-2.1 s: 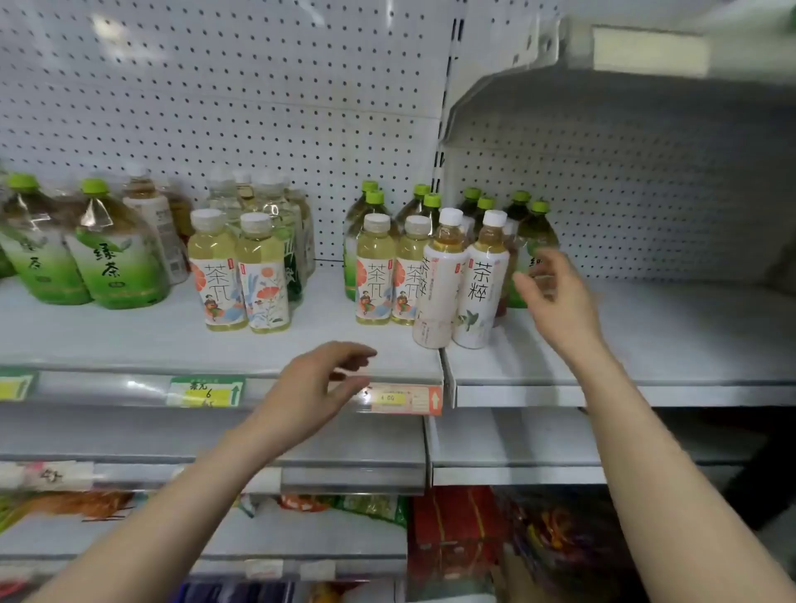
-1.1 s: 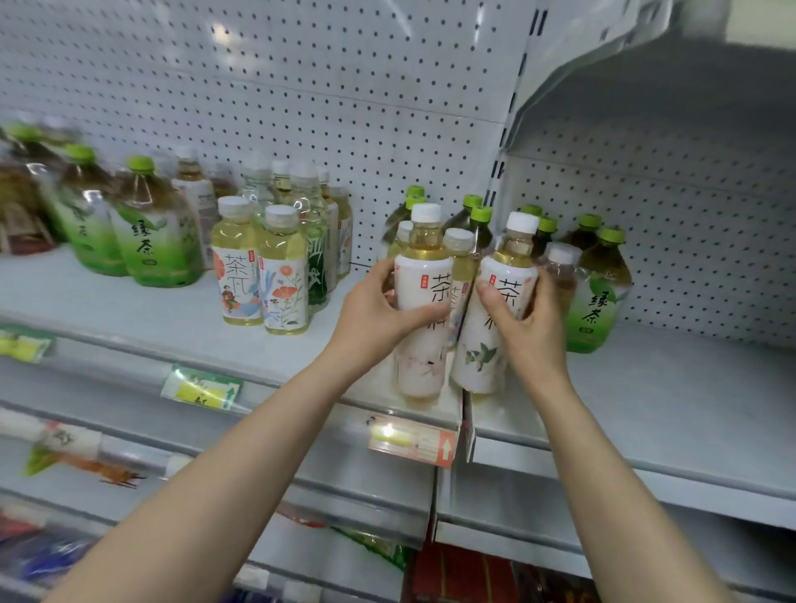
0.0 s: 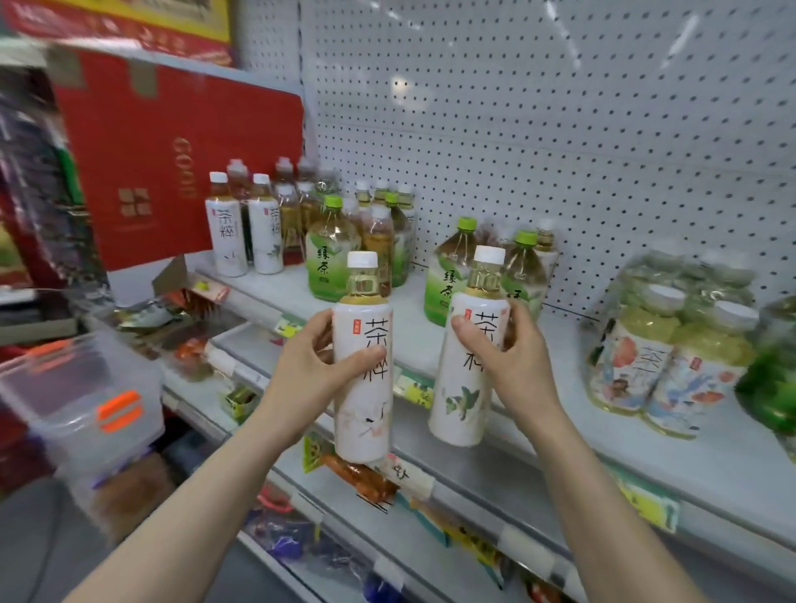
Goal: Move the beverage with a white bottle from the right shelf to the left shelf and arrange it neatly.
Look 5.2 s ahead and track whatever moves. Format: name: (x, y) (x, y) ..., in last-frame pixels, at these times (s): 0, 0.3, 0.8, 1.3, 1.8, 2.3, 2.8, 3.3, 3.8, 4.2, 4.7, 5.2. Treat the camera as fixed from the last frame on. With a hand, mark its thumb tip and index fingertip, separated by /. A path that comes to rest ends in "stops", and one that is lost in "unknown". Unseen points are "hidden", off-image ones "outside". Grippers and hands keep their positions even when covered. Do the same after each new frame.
white tea bottle with pink flower label: (362, 362) (319, 295) (276, 239) (247, 229) (244, 228) (297, 232) (277, 198) stops
white tea bottle with green leaf label: (471, 351) (403, 270) (355, 238) (357, 222) (282, 183) stops
large green tea bottle: (333, 252) (333, 252) (333, 252) (333, 252) (328, 253) (392, 280) (354, 252) (289, 243) (291, 252) (277, 240) (286, 244) (283, 252)
large green tea bottle: (394, 240) (394, 240) (394, 240) (394, 240) (394, 240) (394, 240) (394, 240) (394, 240) (394, 240) (387, 245) (375, 252) (345, 263)
amber tea bottle with red and gold label: (379, 249) (379, 249) (379, 249) (379, 249) (379, 249) (379, 249) (379, 249) (370, 254) (404, 279) stops
left hand: (383, 354)/(366, 318) (333, 293)/(324, 266) (288, 242)/(290, 223) (270, 242)/(270, 218) (268, 240)/(270, 218) (327, 244)/(321, 216) (323, 248)/(340, 223) (263, 241)/(281, 227) (266, 250)/(283, 237) (249, 231)/(274, 223) (263, 240)/(280, 227) (267, 254)/(275, 237)
right hand: (455, 324)/(478, 308) (405, 269)/(430, 252) (382, 248)/(414, 233) (393, 233)/(424, 219) (303, 243)/(346, 217) (367, 262)/(418, 229) (336, 224)/(371, 202) (356, 216)/(387, 207) (395, 238)/(430, 232) (382, 196)/(390, 180) (367, 198)/(385, 197) (339, 210)/(370, 217)

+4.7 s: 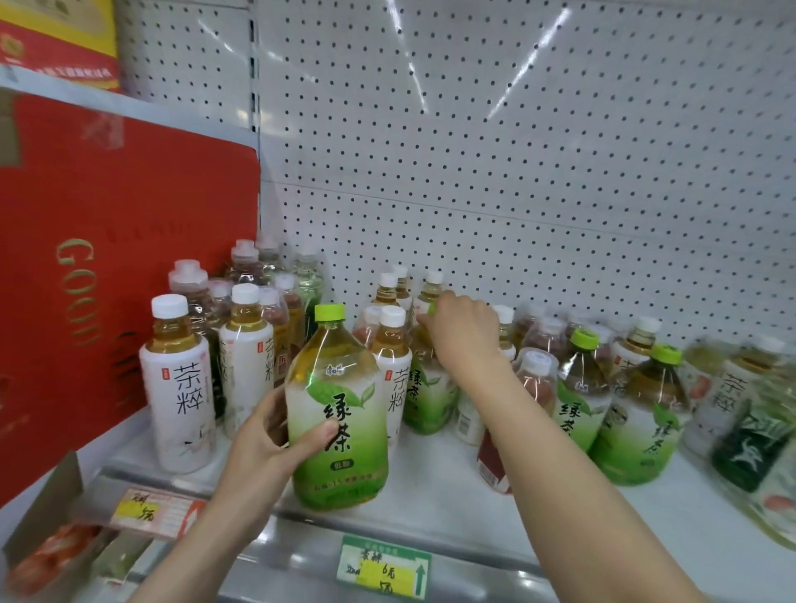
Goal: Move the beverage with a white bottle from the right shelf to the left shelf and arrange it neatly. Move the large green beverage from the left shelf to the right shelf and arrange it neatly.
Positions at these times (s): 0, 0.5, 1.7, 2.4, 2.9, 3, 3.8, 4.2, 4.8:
large green tea bottle: (336, 413) (329, 423) (795, 601) outside outside outside outside outside outside
large green tea bottle: (429, 375) (444, 428) outside outside outside outside outside stops
left hand: (337, 443)/(318, 384) (336, 459)/(311, 404) outside outside outside outside outside outside outside
right hand: (426, 308)/(447, 303) (441, 352)/(473, 351) outside outside outside outside outside outside outside

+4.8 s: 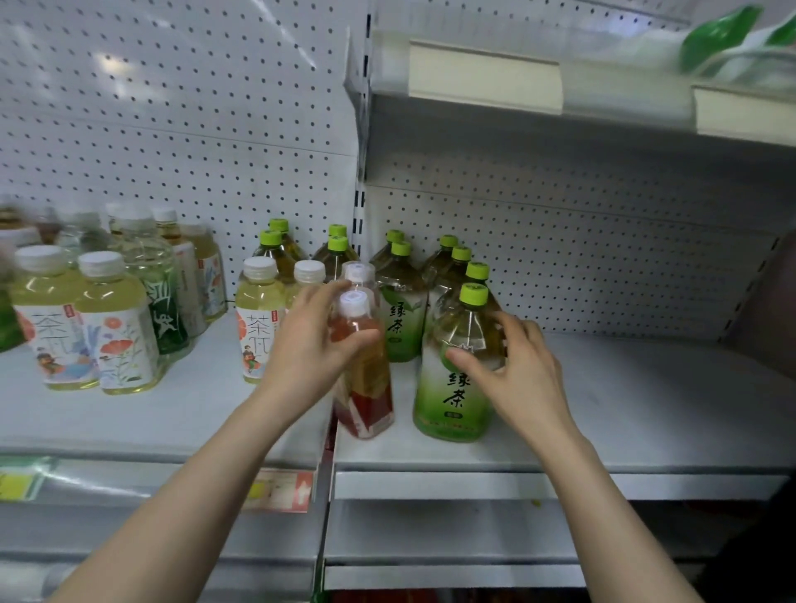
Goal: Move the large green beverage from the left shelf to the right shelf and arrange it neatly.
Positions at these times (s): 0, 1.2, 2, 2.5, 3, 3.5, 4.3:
large green tea bottle: (459, 367) (400, 329) stops
large green tea bottle: (474, 283) (465, 331) (456, 331) (460, 338) stops
amber tea bottle with red and gold label: (361, 367) (282, 360) (290, 358) (271, 360) (209, 379) outside outside
amber tea bottle with red and gold label: (358, 279) (358, 279) (358, 279) (331, 327) (324, 333) (107, 369) outside
left hand: (377, 331)/(351, 279) (294, 336)/(280, 286) (301, 345)/(287, 303) (280, 365)/(259, 318) (206, 372)/(183, 335) outside outside
right hand: (451, 349)/(490, 309) (436, 313)/(506, 288) (444, 324)/(489, 290) (315, 286)/(350, 243) (297, 310)/(328, 272) (32, 304)/(87, 279) outside

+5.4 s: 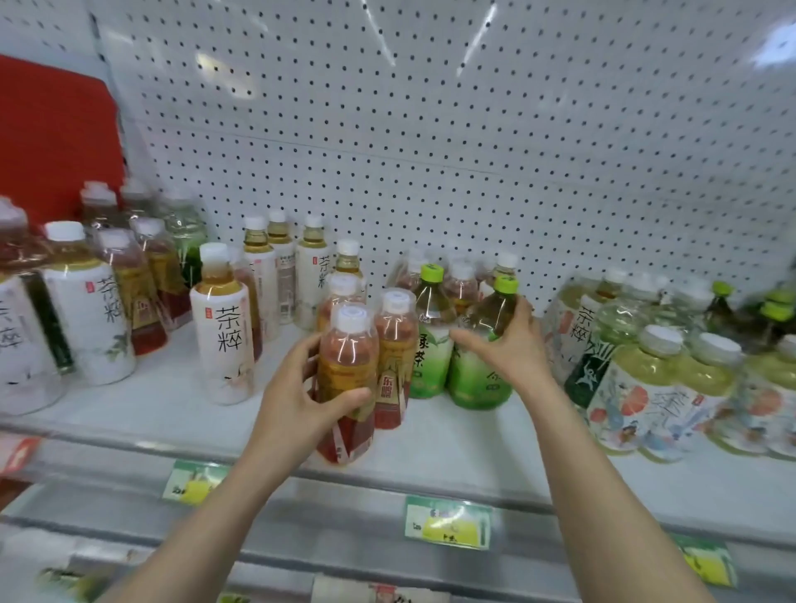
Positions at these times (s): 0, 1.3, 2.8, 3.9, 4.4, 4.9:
amber tea bottle with red and gold label: (347, 385) (337, 369) stops
large green tea bottle: (486, 347) (445, 386) (640, 527) outside outside outside
large green tea bottle: (429, 336) (438, 286) (784, 534) outside outside outside
left hand: (367, 393)/(340, 336) (467, 422)/(410, 361) (657, 573)/(561, 465) outside outside outside
right hand: (452, 326)/(517, 296) (434, 323)/(444, 302) outside outside outside outside

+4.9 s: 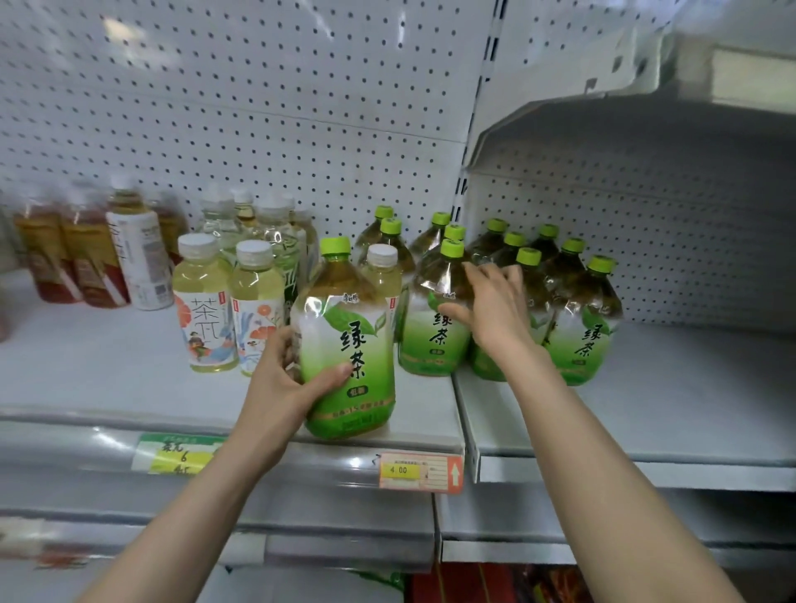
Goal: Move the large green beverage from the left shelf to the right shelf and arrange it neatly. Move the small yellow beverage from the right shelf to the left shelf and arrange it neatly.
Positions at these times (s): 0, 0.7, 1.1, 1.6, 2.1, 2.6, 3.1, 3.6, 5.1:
large green tea bottle: (345, 344) (438, 345) (448, 348) (444, 349) (379, 328) (363, 308) (364, 269) stops
small yellow tea bottle with cartoon label: (382, 283) (382, 283) (380, 307) (368, 323) (234, 347) (142, 328) (116, 311) (110, 297) outside
small yellow tea bottle with cartoon label: (205, 303) (205, 303) (205, 303) (205, 303) (205, 303) (205, 303) (205, 303) (207, 310) (96, 270)
small yellow tea bottle with floral label: (256, 307) (256, 307) (256, 307) (256, 307) (256, 307) (256, 307) (247, 310) (296, 328) (209, 293)
left hand: (349, 375)/(321, 333) (440, 378)/(416, 317) (398, 275)/(371, 237) (375, 281)/(357, 248) (232, 292)/(212, 249) (142, 277)/(132, 236) (125, 255)/(113, 223) (221, 274)/(207, 226) (38, 284)/outside
right hand: (437, 299)/(469, 257) (450, 285)/(446, 281) (450, 289)/(459, 285) (439, 286)/(448, 296) (378, 260)/(397, 253) (366, 251)/(400, 227) (215, 292)/(262, 235) (289, 311)/(323, 251) (98, 268)/(132, 235)

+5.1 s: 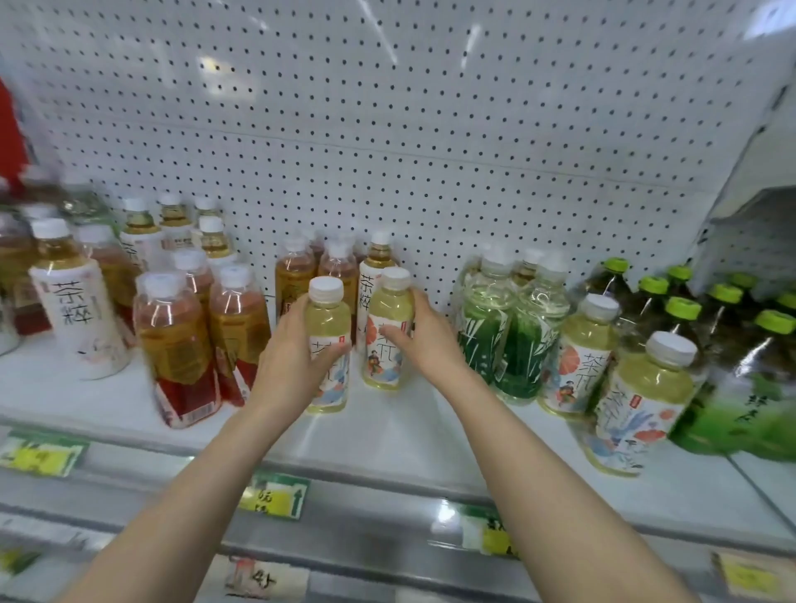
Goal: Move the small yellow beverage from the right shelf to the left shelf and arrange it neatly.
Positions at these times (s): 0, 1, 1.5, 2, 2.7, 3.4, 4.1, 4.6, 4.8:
small yellow tea bottle with cartoon label: (325, 347) (345, 324) stops
small yellow tea bottle with cartoon label: (388, 329) (399, 287) hidden hidden hidden hidden hidden hidden hidden
small yellow tea bottle with floral label: (639, 405) (639, 405) (639, 405) (639, 405) (639, 405) (656, 418) (503, 333) stops
clear sports drink bottle with green label: (485, 321) (425, 355) (378, 366) (376, 363) (378, 365) (381, 359) stops
clear sports drink bottle with green label: (532, 333) (500, 350) (455, 335) stops
white-label tea bottle: hidden (485, 280) (485, 280) (450, 309) hidden hidden hidden hidden hidden
white tea bottle with pink flower label: (527, 270) (527, 270) (527, 270) (527, 270) (505, 326) (493, 386) (467, 395) stops
left hand: (347, 344)/(310, 291) (455, 339)/(412, 279) (409, 348)/(354, 286) (409, 346)/(353, 283) (407, 348)/(352, 288) (528, 380)/(486, 300) (495, 391)/(455, 312) (493, 390)/(452, 319) (491, 392)/(450, 321)
right hand: (382, 326)/(402, 291) (498, 283)/(512, 275) (450, 259)/(449, 253) (449, 258)/(457, 241) (520, 270)/(523, 258) (661, 327)/(706, 293) (483, 285)/(502, 271) (525, 277)/(555, 239) (582, 312)/(607, 295)

